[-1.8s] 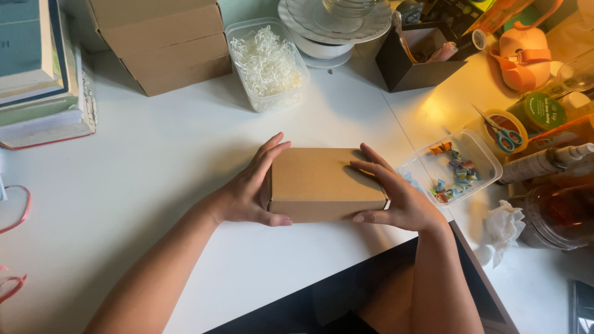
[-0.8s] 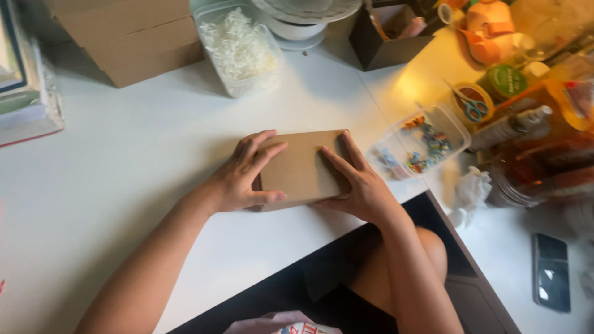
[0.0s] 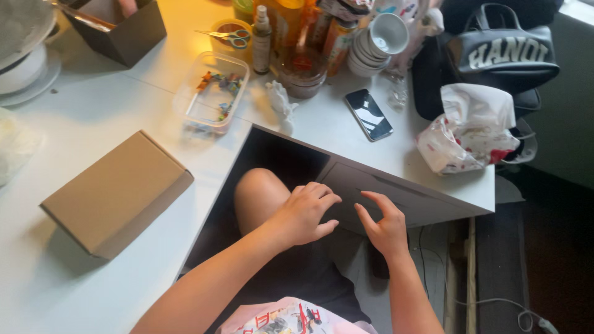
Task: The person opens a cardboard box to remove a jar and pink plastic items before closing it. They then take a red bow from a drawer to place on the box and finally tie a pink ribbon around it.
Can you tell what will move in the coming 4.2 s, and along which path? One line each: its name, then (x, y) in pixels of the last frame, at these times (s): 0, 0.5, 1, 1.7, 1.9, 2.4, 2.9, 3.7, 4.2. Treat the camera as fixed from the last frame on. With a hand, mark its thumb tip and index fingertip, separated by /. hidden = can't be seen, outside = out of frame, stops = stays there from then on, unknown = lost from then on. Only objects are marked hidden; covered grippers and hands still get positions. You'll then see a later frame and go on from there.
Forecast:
red gift bow with ribbon strings: hidden hidden (437, 158) (437, 158) (437, 158) (433, 173) (457, 161) (440, 126) (422, 102)
left hand: (335, 225)/(337, 203) (365, 202)/(373, 184) (356, 193)/(364, 178) (362, 201)/(357, 203) (361, 205)/(357, 206) (375, 212)/(378, 205) (393, 217)/(394, 201) (350, 149)/(354, 152) (322, 133)/(334, 130)
right hand: (358, 208)/(365, 193) (379, 197)/(392, 180) (379, 203)/(383, 193) (372, 228)/(377, 227) (373, 235)/(379, 232) (418, 223)/(419, 217) (412, 206)/(413, 192) (392, 225)/(389, 187) (369, 254)/(367, 258)

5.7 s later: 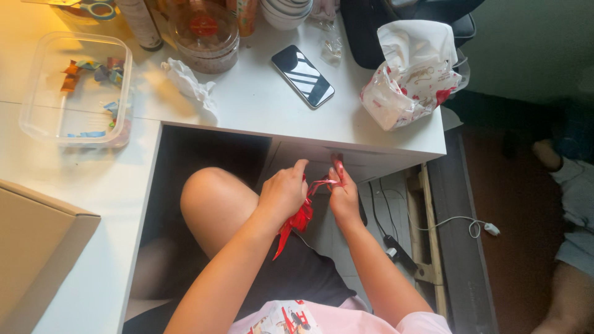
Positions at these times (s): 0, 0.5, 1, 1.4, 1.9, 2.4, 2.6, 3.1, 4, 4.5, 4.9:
white desk drawer: (353, 160) (314, 188) (314, 188) (314, 188) hidden hidden hidden hidden hidden hidden hidden
red gift bow with ribbon strings: (299, 213) (262, 203) outside outside outside outside outside outside outside outside outside
left hand: (304, 181)/(304, 162) (248, 166)/(250, 153) outside outside outside outside outside outside outside outside outside
right hand: (332, 174)/(331, 162) (295, 189)/(297, 154) (60, 282)/(9, 205) outside outside outside outside outside outside outside outside

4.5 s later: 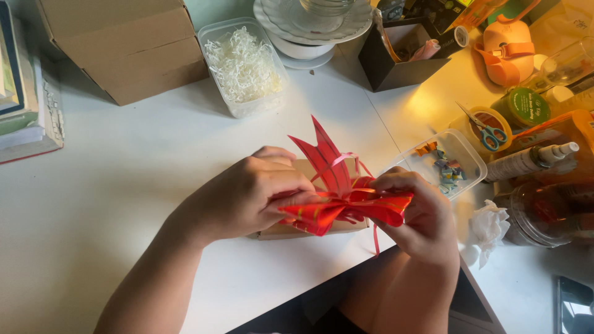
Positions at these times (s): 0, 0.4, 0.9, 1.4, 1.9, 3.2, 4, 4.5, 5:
red gift bow with ribbon strings: (342, 202) (354, 166) (361, 163) (362, 154) (381, 151) (324, 177) (313, 188) (311, 179) (313, 178)
left hand: (313, 205)/(308, 199) (285, 169)/(282, 175) (248, 182)/(243, 143) (326, 179)/(344, 163) (330, 152)/(333, 132) (298, 166)/(302, 167) (283, 174)/(279, 166) (280, 174)/(276, 171) (284, 174)/(282, 166)
right hand: (374, 215)/(379, 194) (395, 169)/(391, 159) (399, 166)/(391, 157) (390, 165)/(378, 157) (392, 164)/(382, 176) (359, 195)/(351, 194) (353, 212)/(351, 204) (360, 194)/(355, 199) (359, 191)/(357, 198)

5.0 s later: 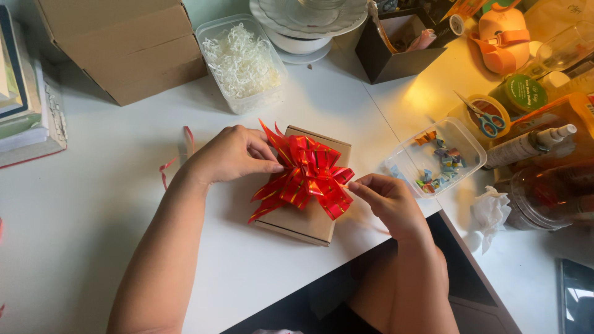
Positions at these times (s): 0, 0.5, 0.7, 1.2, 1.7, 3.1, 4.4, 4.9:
small brown cardboard box: (304, 187) (304, 187) (304, 187) (304, 187) (304, 187) (310, 186) (319, 172) (300, 258)
red gift bow with ribbon strings: (308, 173) (308, 176) (307, 179) (309, 175) (309, 179) (312, 175) (310, 200) (266, 296)
left hand: (279, 170)/(276, 162) (276, 170)/(266, 175) (274, 170)/(268, 176) (272, 170)/(269, 173) (274, 172)/(267, 176) (276, 170)/(272, 172) (268, 183)/(266, 174) (242, 254)/(239, 244)
right hand: (355, 185)/(354, 192) (352, 189)/(350, 198) (351, 193)/(349, 202) (355, 185)/(350, 190) (352, 193)/(351, 201) (355, 187)/(357, 195) (362, 201)/(361, 194) (354, 250)/(347, 236)

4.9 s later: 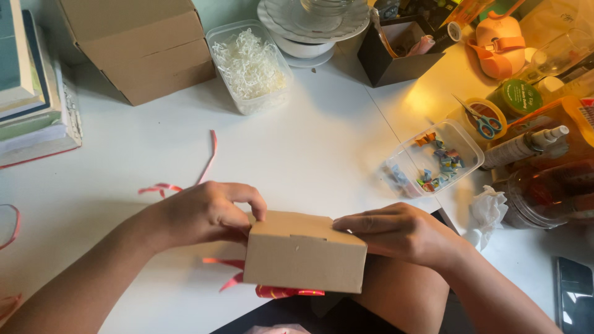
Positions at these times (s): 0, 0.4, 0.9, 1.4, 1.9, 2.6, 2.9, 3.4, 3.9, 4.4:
small brown cardboard box: (305, 253) (305, 245) (308, 237) (299, 212) stops
red gift bow with ribbon strings: (274, 289) (241, 279) (256, 280) (248, 276) (244, 270) (249, 267) (248, 264) stops
left hand: (250, 249)/(247, 239) (244, 232)/(239, 236) (249, 236)/(234, 246) (241, 215)/(231, 225) (261, 206)/(269, 190) (293, 174)/(296, 154) (301, 183)/(305, 178) (295, 188)/(304, 179) (304, 189)/(303, 184) (280, 179)/(276, 193)
right hand: (358, 245)/(352, 232) (371, 260)/(349, 239) (367, 243)/(359, 229) (377, 217)/(366, 199) (343, 196)/(337, 177) (332, 179)/(330, 172) (310, 198)/(314, 189) (321, 176)/(328, 165) (319, 184)/(317, 185) (339, 192)/(340, 189)

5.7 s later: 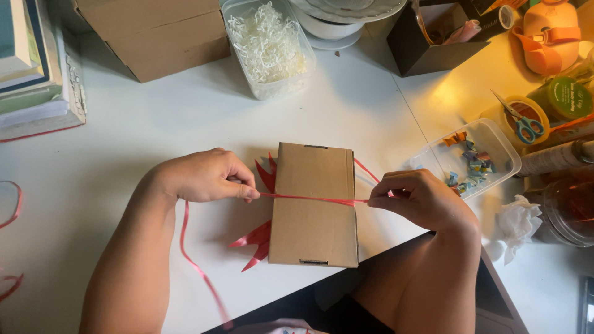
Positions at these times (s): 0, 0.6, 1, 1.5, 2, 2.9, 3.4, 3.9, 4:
left hand: (254, 198)/(246, 199) (298, 155)/(301, 173) (310, 174)/(295, 192) (316, 172)/(309, 188) (315, 179)/(333, 167) (319, 191)/(312, 179) (313, 189)/(307, 186) (312, 189)/(312, 185) (314, 189)/(316, 185)
right hand: (373, 202)/(376, 200) (379, 188)/(380, 194) (355, 192)/(363, 199) (350, 195)/(356, 201) (341, 190)/(337, 179) (326, 189)/(328, 183) (333, 177)/(333, 174) (327, 191)/(325, 192) (328, 189)/(325, 194)

